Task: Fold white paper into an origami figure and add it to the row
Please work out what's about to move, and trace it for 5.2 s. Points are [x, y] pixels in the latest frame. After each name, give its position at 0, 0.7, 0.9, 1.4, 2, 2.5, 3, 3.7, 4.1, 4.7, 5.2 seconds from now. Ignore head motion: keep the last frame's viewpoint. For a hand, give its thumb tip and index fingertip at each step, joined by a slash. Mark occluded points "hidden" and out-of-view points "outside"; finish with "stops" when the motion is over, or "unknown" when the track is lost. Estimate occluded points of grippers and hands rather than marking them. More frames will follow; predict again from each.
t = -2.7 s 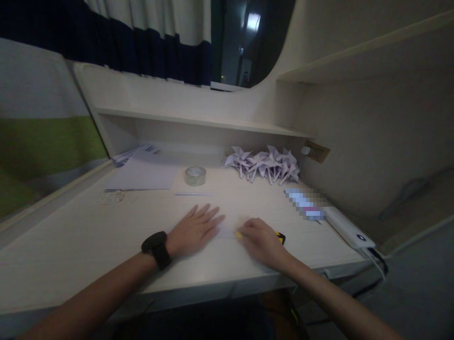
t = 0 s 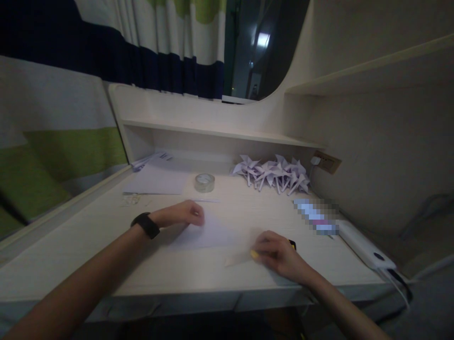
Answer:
yellow utility knife: [266, 251] [275, 236] [272, 233] [268, 233] [261, 231] [255, 235] [255, 239] [263, 246] [263, 247] [261, 248] [259, 247]
folded white paper sheet: [204, 233] [211, 231] [212, 232] [212, 234] [213, 237] [213, 236] [215, 238] stops
left hand: [204, 223]/[201, 224] [211, 223]/[214, 218] unknown
right hand: [255, 257]/[252, 255] [264, 234]/[257, 228] [261, 233]/[254, 227] [257, 233]/[250, 227] [252, 235]/[245, 229] [244, 239]/[240, 238] [246, 241]/[239, 239] [254, 249]/[246, 248] [254, 249]/[247, 249] [248, 249]/[242, 247] [247, 248]/[243, 249]

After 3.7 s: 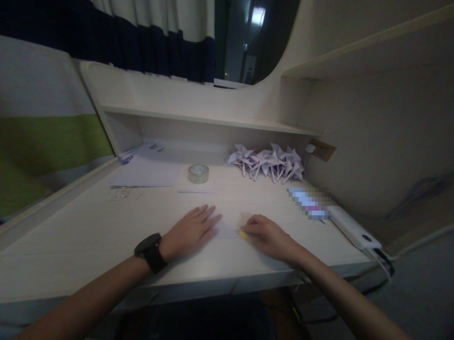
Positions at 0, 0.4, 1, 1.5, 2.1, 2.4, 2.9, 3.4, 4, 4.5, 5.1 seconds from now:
yellow utility knife: [259, 234] [259, 235] [256, 236] [254, 235] [257, 239] [268, 239] [274, 223] [275, 219] stops
folded white paper sheet: [213, 229] [213, 229] [213, 229] [213, 229] [213, 229] [215, 229] [211, 219] [215, 214] [209, 216] stops
left hand: [216, 233]/[222, 217] [216, 233]/[222, 217] [217, 232]/[225, 217] [217, 232]/[225, 218] [216, 232]/[225, 218] [215, 224]/[219, 210] [208, 227]/[208, 202] [216, 198]/[205, 208] [218, 197]/[207, 205] [214, 191]/[210, 202] [209, 197]/[205, 199]
right hand: [250, 237]/[241, 237] [250, 237]/[242, 238] [244, 237]/[238, 236] [243, 237]/[239, 238] [247, 245]/[243, 245] [259, 245]/[255, 245] [265, 229]/[259, 224] [241, 201]/[238, 202] [218, 204]/[218, 196] [218, 201]/[219, 200] [226, 206]/[223, 204]

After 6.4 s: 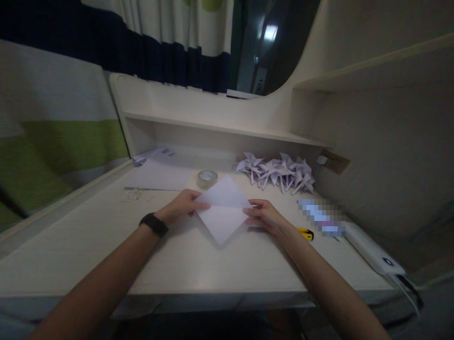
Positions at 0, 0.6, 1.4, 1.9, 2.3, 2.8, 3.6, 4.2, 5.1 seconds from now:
yellow utility knife: [286, 232] [286, 232] [286, 232] [286, 232] [286, 232] [286, 232] [286, 232] [284, 234] [272, 252]
folded white paper sheet: [224, 209] [225, 214] [218, 238] [223, 249] [228, 240] [220, 215] [217, 243] [218, 243] [221, 245]
left hand: [210, 207]/[208, 210] [208, 203]/[210, 206] [221, 223]/[220, 223] [221, 231]/[221, 234] [211, 227]/[207, 232] [177, 228]/[188, 223] [157, 261]/[180, 258] [235, 243]/[241, 236] [230, 237]/[229, 239]
right hand: [244, 212]/[242, 205] [251, 212]/[247, 208] [234, 225]/[235, 225] [238, 236]/[237, 238] [250, 224]/[249, 227] [258, 229]/[247, 224] [263, 259]/[260, 260] [281, 237]/[274, 230] [262, 253]/[255, 248]

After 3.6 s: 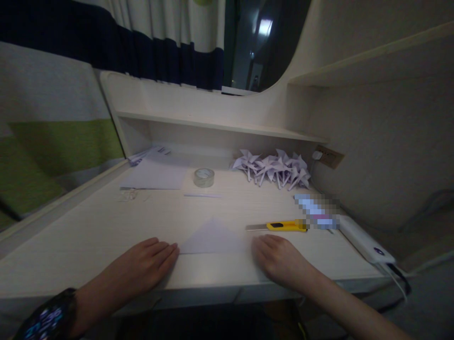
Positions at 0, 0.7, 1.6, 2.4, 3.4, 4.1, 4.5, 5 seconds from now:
yellow utility knife: [279, 226] [279, 228] [267, 246] [267, 247] [268, 255] [259, 242] stops
left hand: [155, 259]/[178, 255] [231, 239]/[237, 232] [227, 233]/[226, 235] [234, 245]/[239, 236] [238, 252]/[239, 231] [234, 237]/[234, 221] [233, 237]/[233, 219] [225, 235]/[228, 218]
right hand: [260, 253]/[257, 254] [277, 231]/[270, 225] [258, 247]/[252, 242] [260, 250]/[254, 246] [260, 257]/[256, 252] [246, 245]/[237, 237] [246, 250]/[237, 245] [246, 251]/[238, 247]

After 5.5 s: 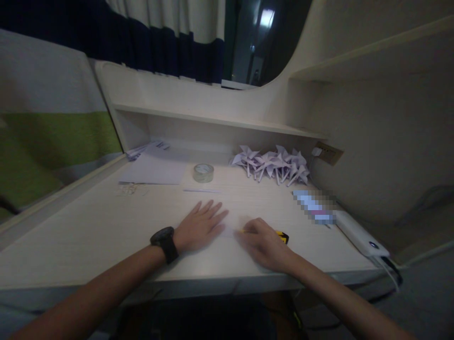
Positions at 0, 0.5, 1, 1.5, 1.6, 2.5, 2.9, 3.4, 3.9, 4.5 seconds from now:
yellow utility knife: [257, 234] [254, 230] [264, 239] [268, 237] [268, 237] [268, 237] [269, 237] [268, 230] [266, 236] [258, 234]
folded white paper sheet: [215, 228] [215, 228] [215, 228] [217, 229] [217, 230] [212, 212] [207, 217] [211, 230] [210, 231] [214, 227]
right hand: [245, 244]/[237, 236] [244, 233]/[238, 232] [254, 247]/[249, 244] [258, 245]/[253, 245] [258, 245]/[254, 246] [257, 245]/[254, 244] [257, 244]/[253, 242] [253, 228]/[249, 226] [251, 232]/[247, 232] [243, 232]/[239, 230]

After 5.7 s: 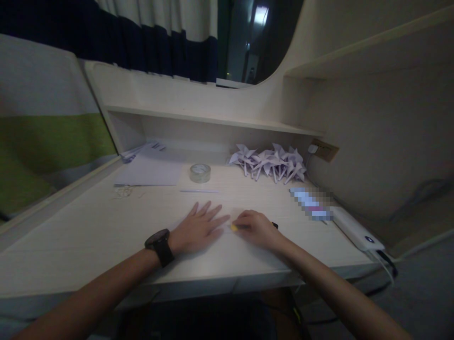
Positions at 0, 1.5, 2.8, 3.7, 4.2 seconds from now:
yellow utility knife: [248, 227] [248, 229] [266, 223] [261, 208] [263, 190]
left hand: [221, 232]/[229, 217] [215, 227]/[225, 216] [215, 229]/[215, 218] [228, 223]/[228, 217] [228, 214]/[226, 215]
right hand: [237, 230]/[231, 229] [236, 232]/[232, 231] [257, 229]/[252, 229] [253, 215]/[247, 211] [255, 213]/[253, 200]

